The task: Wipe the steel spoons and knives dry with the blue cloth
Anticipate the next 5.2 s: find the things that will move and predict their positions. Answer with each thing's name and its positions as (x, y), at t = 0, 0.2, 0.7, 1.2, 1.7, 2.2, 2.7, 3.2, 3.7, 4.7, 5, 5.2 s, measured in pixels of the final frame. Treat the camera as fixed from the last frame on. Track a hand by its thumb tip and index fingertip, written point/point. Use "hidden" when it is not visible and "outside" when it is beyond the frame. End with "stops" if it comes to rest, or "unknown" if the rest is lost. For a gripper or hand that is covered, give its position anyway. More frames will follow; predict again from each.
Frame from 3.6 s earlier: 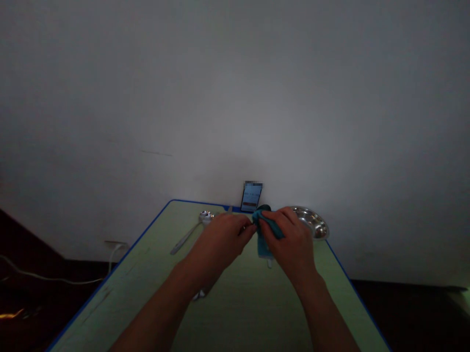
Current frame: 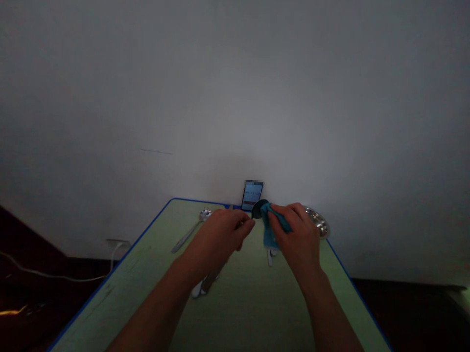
left hand: (254, 221)/(246, 238) (253, 222)/(245, 240) (252, 222)/(244, 233) (252, 221)/(245, 233) (253, 220)/(249, 237) (252, 217)/(250, 229) (252, 218)/(252, 230) (247, 220)/(246, 233) (243, 225)/(244, 238) (253, 221)/(249, 236) (251, 223)/(252, 235) (247, 223)/(252, 232)
right hand: (272, 214)/(271, 207) (275, 212)/(274, 205) (282, 209)/(282, 202) (275, 212)/(274, 205) (272, 216)/(270, 206) (271, 221)/(267, 210) (269, 222)/(265, 213) (271, 221)/(268, 212) (277, 217)/(273, 209) (268, 222)/(264, 216) (271, 220)/(269, 212) (273, 220)/(270, 211)

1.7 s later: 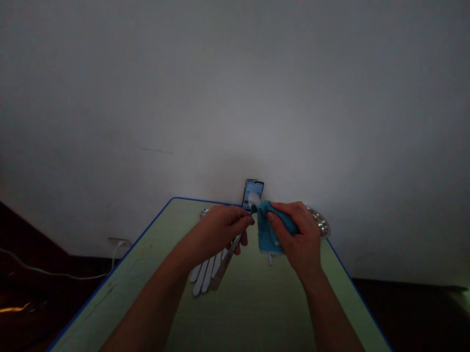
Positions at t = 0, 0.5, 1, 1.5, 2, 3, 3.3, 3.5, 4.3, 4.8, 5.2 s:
round steel spoon: (239, 236) (241, 232) (244, 228) (244, 223) (243, 222) (245, 228) (246, 224) (246, 223) (243, 229) (245, 232) (248, 231)
left hand: (255, 220)/(250, 236) (253, 216)/(251, 228) (254, 218)/(253, 230) (249, 219)/(247, 233) (245, 224)/(245, 237) (254, 220)/(250, 235) (252, 223)/(253, 234) (248, 223)/(253, 231) (254, 221)/(251, 235) (253, 230)/(251, 242) (247, 234)/(253, 239)
right hand: (273, 215)/(271, 206) (272, 221)/(268, 210) (270, 222)/(266, 213) (272, 221)/(269, 212) (278, 217)/(274, 209) (269, 222)/(265, 215) (273, 220)/(270, 212) (275, 219)/(271, 211) (274, 220)/(271, 209) (270, 223)/(264, 213) (274, 218)/(270, 208)

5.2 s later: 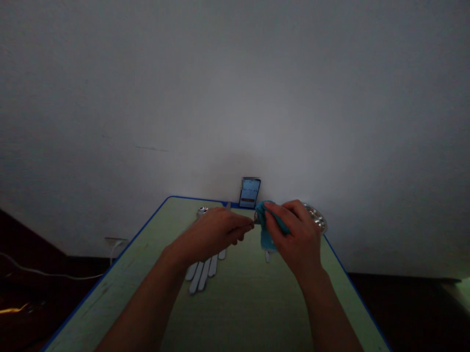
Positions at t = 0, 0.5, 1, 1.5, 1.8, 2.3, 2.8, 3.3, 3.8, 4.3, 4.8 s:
round steel spoon: (244, 228) (243, 229) (236, 234) (238, 234) (239, 232) (237, 236) (235, 228) (239, 229) (239, 230) (237, 228) (235, 220)
blue cloth: (269, 225) (273, 221) (263, 226) (266, 224) (266, 224) (269, 221) (267, 222) (256, 230) (255, 233) (253, 236) (248, 238)
left hand: (244, 231)/(250, 237) (247, 232)/(244, 242) (250, 224)/(246, 239) (249, 228)/(246, 239) (250, 230)/(252, 238) (252, 225)/(249, 241) (248, 207)/(246, 214) (249, 207)/(248, 217) (249, 208)/(248, 217) (248, 208)/(249, 215) (244, 202)/(245, 209)
right hand: (270, 214)/(266, 205) (276, 210)/(273, 201) (263, 222)/(259, 210) (266, 218)/(262, 206) (271, 215)/(266, 202) (276, 209)/(272, 194) (272, 211)/(268, 197) (257, 220)/(251, 213) (253, 223)/(246, 216) (251, 227)/(245, 220) (246, 232)/(240, 227)

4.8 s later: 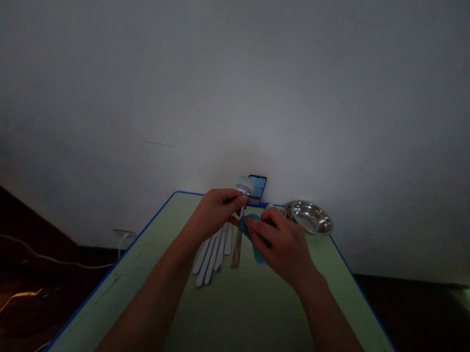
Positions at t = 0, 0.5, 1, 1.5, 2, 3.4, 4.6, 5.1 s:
round steel spoon: (241, 217) (240, 212) (238, 207) (236, 205) (244, 223) (245, 225) (239, 212) (238, 211)
blue cloth: (254, 236) (254, 238) (253, 242) (255, 255) (262, 235) (257, 242) (253, 255) (250, 264)
left hand: (251, 200)/(252, 206) (245, 193)/(247, 196) (242, 188)/(243, 191) (243, 187)/(242, 188) (253, 203)/(253, 210) (250, 204)/(250, 212) (244, 193)/(244, 197) (245, 193)/(245, 199)
right hand: (252, 230)/(246, 224) (253, 232)/(247, 228) (253, 240)/(248, 240) (252, 248)/(246, 249) (261, 225)/(254, 218) (255, 234)/(249, 229) (251, 248)/(244, 248) (248, 254)/(242, 255)

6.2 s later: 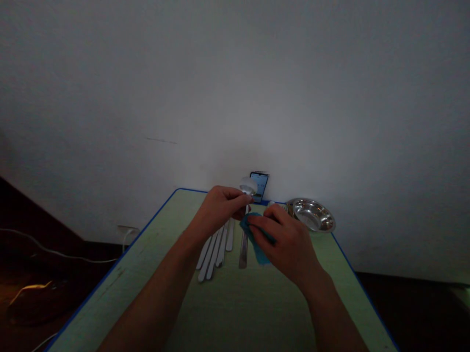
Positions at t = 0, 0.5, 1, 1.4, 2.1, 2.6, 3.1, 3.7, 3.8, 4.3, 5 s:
round steel spoon: (246, 217) (243, 205) (241, 204) (248, 208) (255, 200) (251, 211) (248, 209) (254, 208) (253, 209) (253, 212) (252, 207)
blue cloth: (257, 238) (257, 253) (257, 242) (266, 228) (269, 231) (267, 240) (267, 240) (272, 224) (271, 223) (266, 223) (262, 224)
left hand: (253, 198)/(251, 208) (248, 187)/(250, 192) (251, 187)/(251, 189) (256, 192)/(255, 192) (259, 194)/(259, 193) (258, 192)/(258, 195) (255, 189)/(257, 193) (261, 193)/(263, 197) (262, 194)/(264, 197) (263, 197)/(266, 198) (260, 195)/(262, 197)
right hand: (254, 226)/(249, 221) (249, 242)/(243, 240) (255, 226)/(249, 221) (271, 211)/(267, 202) (269, 211)/(265, 206) (262, 218)/(257, 213) (264, 217)/(259, 213) (277, 209)/(271, 200) (276, 209)/(271, 200) (267, 213)/(259, 205) (262, 219)/(255, 214)

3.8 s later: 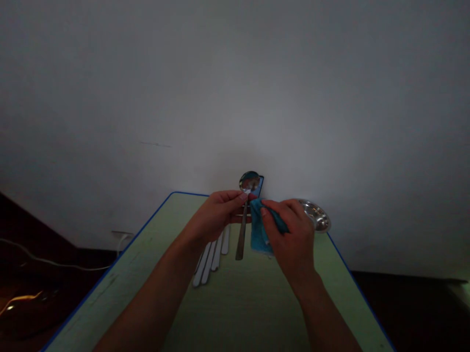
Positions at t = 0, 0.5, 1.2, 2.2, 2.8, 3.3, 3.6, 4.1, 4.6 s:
round steel spoon: (245, 212) (245, 215) (243, 209) (233, 200) (231, 201) (239, 206) (245, 204) (259, 197) (261, 205)
blue cloth: (262, 226) (258, 225) (254, 227) (251, 236) (251, 248) (263, 222) (259, 220) (256, 221) (258, 228)
left hand: (253, 196)/(256, 200) (255, 200)/(258, 201) (251, 197)/(254, 199) (232, 186)/(240, 184) (230, 186)/(238, 184) (242, 188)/(248, 190) (250, 192)/(257, 197) (261, 199)/(265, 200) (262, 203)/(266, 202)
right hand: (267, 212)/(262, 203) (259, 216)/(251, 208) (254, 222)/(247, 217) (248, 235)/(243, 234) (246, 238)/(242, 235) (273, 208)/(271, 206) (276, 203)/(274, 203) (270, 205)/(269, 202) (263, 210)/(253, 209)

